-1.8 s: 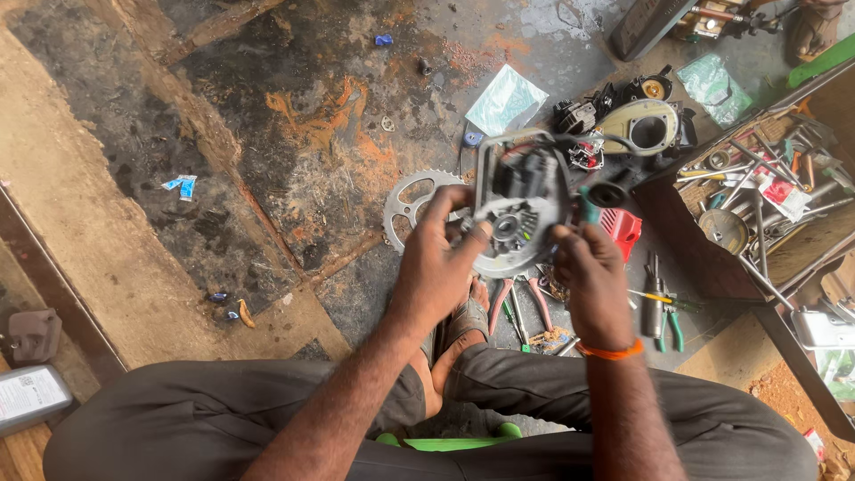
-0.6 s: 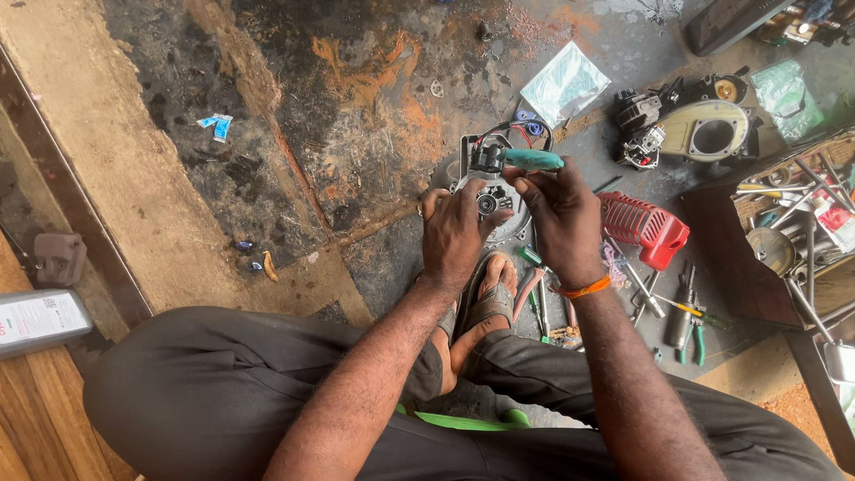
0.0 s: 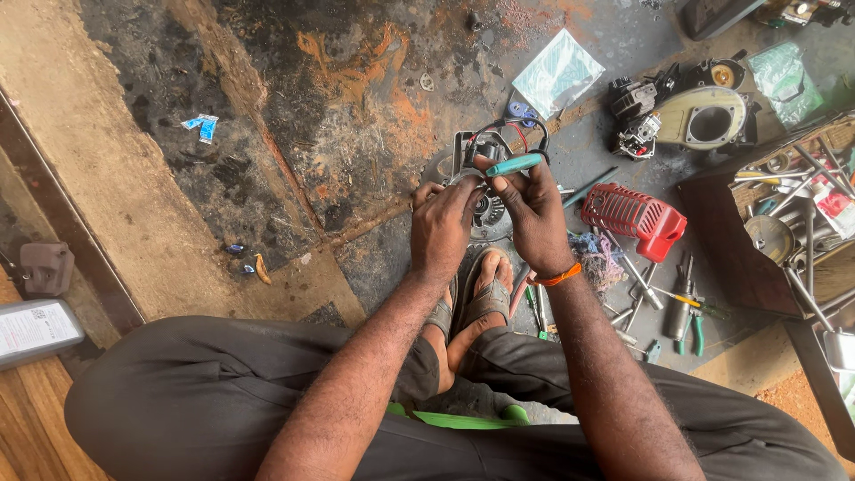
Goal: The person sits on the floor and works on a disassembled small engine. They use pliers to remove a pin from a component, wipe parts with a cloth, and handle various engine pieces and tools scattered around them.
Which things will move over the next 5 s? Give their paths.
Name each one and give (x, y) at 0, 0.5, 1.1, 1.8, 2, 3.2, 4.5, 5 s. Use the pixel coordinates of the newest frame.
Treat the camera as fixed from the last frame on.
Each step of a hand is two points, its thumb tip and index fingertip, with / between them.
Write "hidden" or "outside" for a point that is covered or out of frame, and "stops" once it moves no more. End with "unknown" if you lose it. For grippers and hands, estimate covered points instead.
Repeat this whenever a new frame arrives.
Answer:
teal T-handle wrench: (513, 166) (492, 178) (474, 176) (481, 185) (492, 187) (490, 187) (479, 182) (490, 181)
red-handled pliers: (521, 286) (521, 286) (531, 276) (547, 257) (560, 260) (543, 176) (559, 178) (569, 184)
right hand: (497, 184)/(498, 168) (496, 198)/(499, 177) (515, 281)/(564, 265) (519, 281)/(559, 264) (562, 249)/(554, 251) (543, 208)/(548, 151) (561, 223)/(578, 152) (573, 229)/(587, 163)

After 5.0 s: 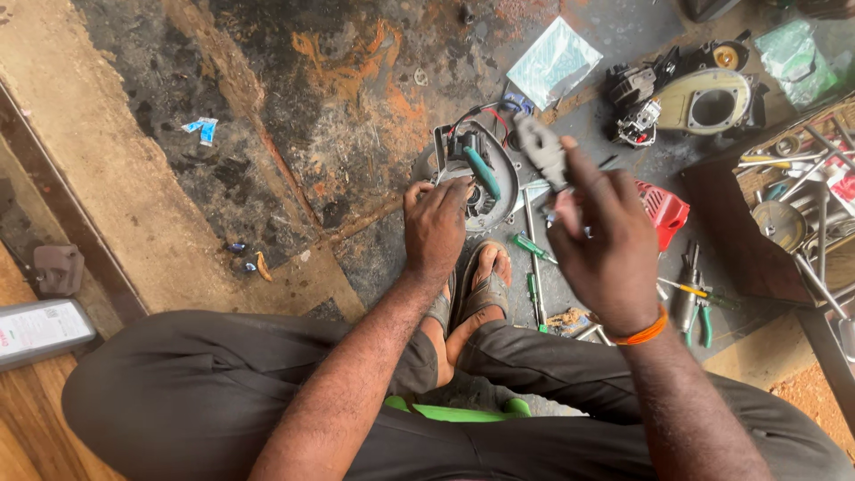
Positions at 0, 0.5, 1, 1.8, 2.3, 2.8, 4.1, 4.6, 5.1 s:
teal T-handle wrench: (481, 172) (476, 172) (483, 173) (580, 150) hidden hidden (571, 264) stops
red-handled pliers: (552, 171) (637, 173) (526, 183) (615, 138) (563, 254) (553, 277) stops
yellow and green screwdriver: (692, 290) (692, 290) (692, 290) (692, 290) (692, 290) (692, 290) (726, 291) (710, 317) (701, 318)
left hand: (461, 194)/(465, 179) (459, 194)/(464, 178) (459, 197)/(464, 180) (484, 196)/(443, 158) (441, 193)/(425, 161) (435, 181)/(422, 154) unknown
right hand: (558, 217)/(567, 149) (597, 207)/(666, 152) (537, 223)/(544, 167) (551, 182)/(579, 165) (546, 261)/(578, 249) (554, 251)/(576, 248) (780, 319)/(764, 300) (715, 292)/(717, 287) (716, 289)/(722, 283)

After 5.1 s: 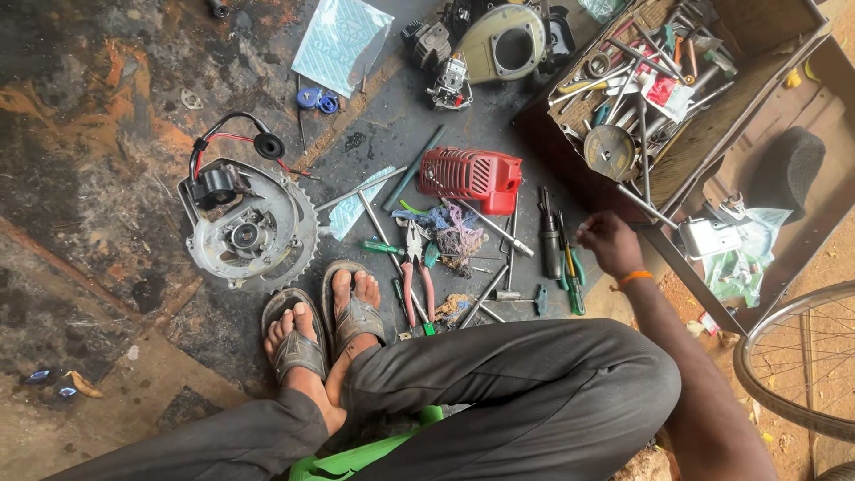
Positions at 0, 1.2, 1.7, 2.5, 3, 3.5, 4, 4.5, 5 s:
grey engine housing with ignition coil: (240, 222) (240, 222) (240, 222) (276, 194) (287, 197) (250, 214) (255, 221) (320, 251) (327, 242)
small white glue tube: hidden (294, 425) (295, 327) (362, 266) (364, 266) (376, 253) (383, 278) (326, 319) (305, 325)
left hand: (101, 416)/(60, 392) (237, 472)/(234, 461) (205, 326)/(209, 327) (199, 202)/(197, 222) (252, 211)/(238, 211) (203, 240)/(238, 201) (137, 228)/(227, 205) (225, 302)/(283, 248) (230, 297)/(280, 251)
right hand: (576, 228)/(580, 220) (301, 396)/(276, 395) (309, 333)/(296, 326) (375, 276)/(364, 263) (375, 275)/(365, 262) (389, 270)/(385, 251) (398, 290)/(388, 267) (337, 337)/(327, 311) (314, 333)/(299, 314)

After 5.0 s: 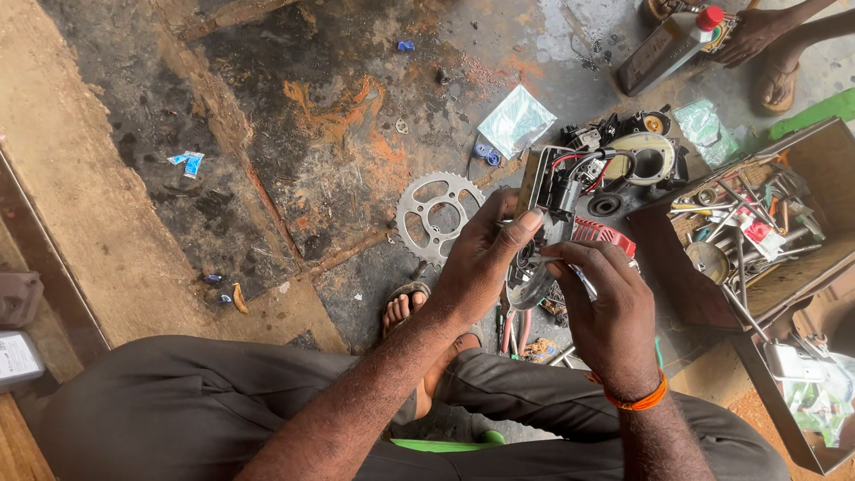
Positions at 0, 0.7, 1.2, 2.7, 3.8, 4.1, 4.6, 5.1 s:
grey engine housing with ignition coil: (545, 224) (532, 235) (532, 238) (533, 245) (513, 248) (513, 253) (512, 260) (516, 250)
small white glue tube: (548, 259) (532, 247) (523, 249) (519, 264) (658, 256) (634, 257) (624, 256) (616, 255)
left hand: (531, 217)/(541, 210) (490, 208)/(514, 206) (490, 208)/(528, 218) (494, 217)/(531, 225) (469, 208)/(514, 225) (476, 225)/(505, 221) (488, 221)/(529, 238) (479, 216)/(527, 236)
right hand: (550, 267)/(549, 250) (541, 256)/(543, 244) (534, 259)/(536, 247) (531, 271)/(532, 260) (671, 263)/(658, 257) (645, 263)/(631, 255) (635, 260)/(620, 251) (631, 262)/(618, 256)

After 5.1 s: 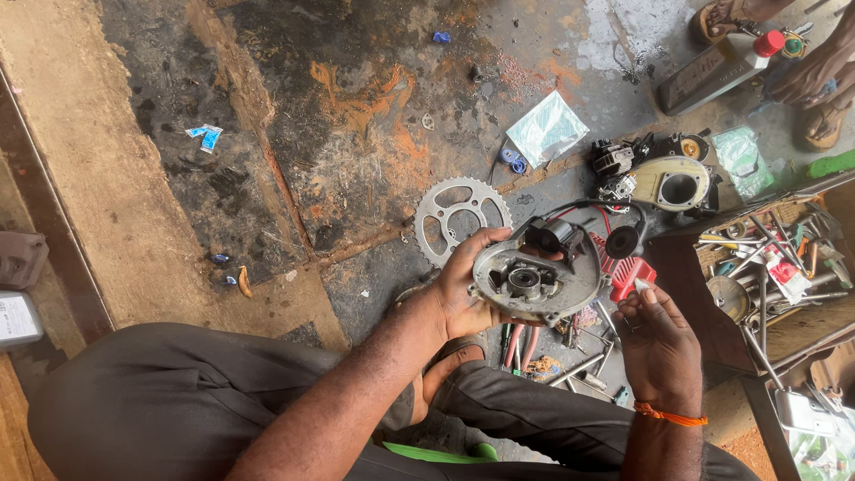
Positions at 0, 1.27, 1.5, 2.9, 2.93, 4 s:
grey engine housing with ignition coil: (538, 271) (562, 259) (568, 278) (631, 334) (631, 336) (623, 325)
left hand: (503, 231)/(551, 258) (526, 254)/(558, 229) (518, 242)/(562, 247) (597, 287)/(625, 285) (597, 289)/(624, 288) (622, 309)/(605, 313)
right hand: (655, 295)/(641, 287) (668, 302)/(654, 290) (663, 303)/(651, 283) (636, 306)/(620, 294) (637, 304)/(620, 294) (637, 302)/(630, 290)

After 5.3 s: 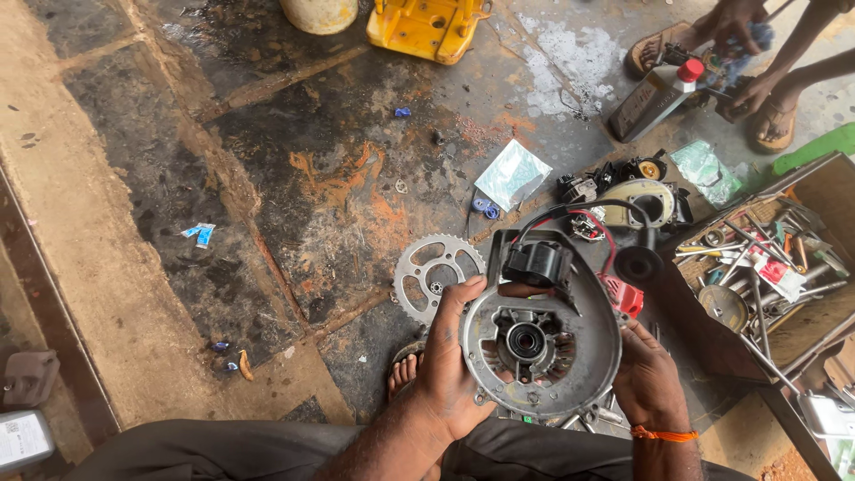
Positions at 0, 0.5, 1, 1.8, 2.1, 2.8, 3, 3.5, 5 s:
grey engine housing with ignition coil: (542, 327) (544, 335) (570, 354) (535, 328) (533, 327) (550, 355) (557, 373) (564, 383) (605, 390)
left hand: (474, 280)/(530, 291) (459, 288)/(524, 296) (500, 379)/(552, 348) (498, 295)/(536, 308) (476, 282)/(528, 297) (481, 373)/(505, 297) (489, 323)/(538, 317) (496, 318)/(552, 329) (545, 355)/(580, 345)
right hand: (623, 325)/(609, 312) (626, 322)/(611, 311) (625, 307)/(600, 292) (617, 321)/(603, 314) (616, 324)/(598, 312) (612, 324)/(601, 307) (610, 322)/(599, 306) (617, 326)/(603, 310) (619, 328)/(601, 319)

